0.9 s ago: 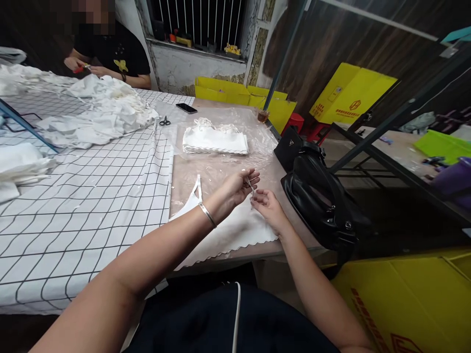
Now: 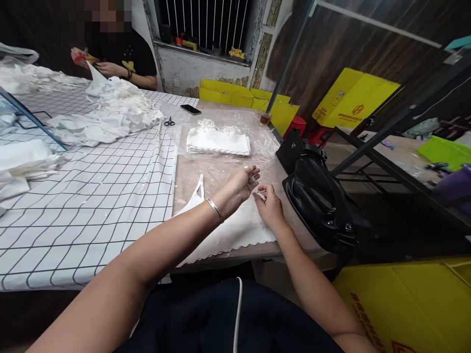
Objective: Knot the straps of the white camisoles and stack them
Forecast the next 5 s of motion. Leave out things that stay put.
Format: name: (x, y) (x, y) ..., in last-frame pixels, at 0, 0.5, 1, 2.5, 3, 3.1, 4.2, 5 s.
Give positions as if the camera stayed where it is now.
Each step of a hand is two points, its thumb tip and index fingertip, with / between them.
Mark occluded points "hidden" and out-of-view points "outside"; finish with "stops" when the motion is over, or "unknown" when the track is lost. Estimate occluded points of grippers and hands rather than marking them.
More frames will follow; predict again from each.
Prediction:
left hand: (252, 168)/(255, 167) (245, 175)/(247, 180) (244, 217)/(237, 212) (244, 215)/(239, 217) stops
right hand: (252, 194)/(258, 192) (255, 198)/(248, 202) (252, 196)/(251, 197) (242, 209)/(240, 208) (244, 208)/(244, 206) (244, 208)/(243, 207) (242, 211)/(245, 207) (242, 210)/(248, 211)

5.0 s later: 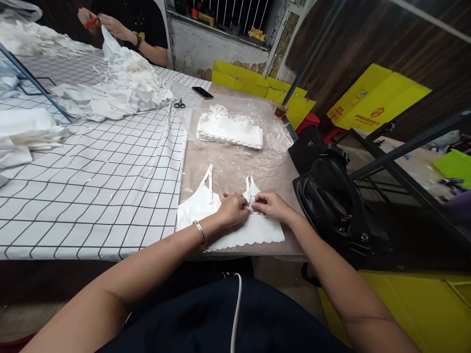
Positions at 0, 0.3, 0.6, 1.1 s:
left hand: (248, 211)/(246, 212) (248, 209)/(245, 212) (249, 210)/(246, 209) (184, 225)/(176, 232)
right hand: (251, 205)/(257, 207) (250, 203)/(253, 206) (249, 198)/(254, 201) (274, 221)/(283, 226)

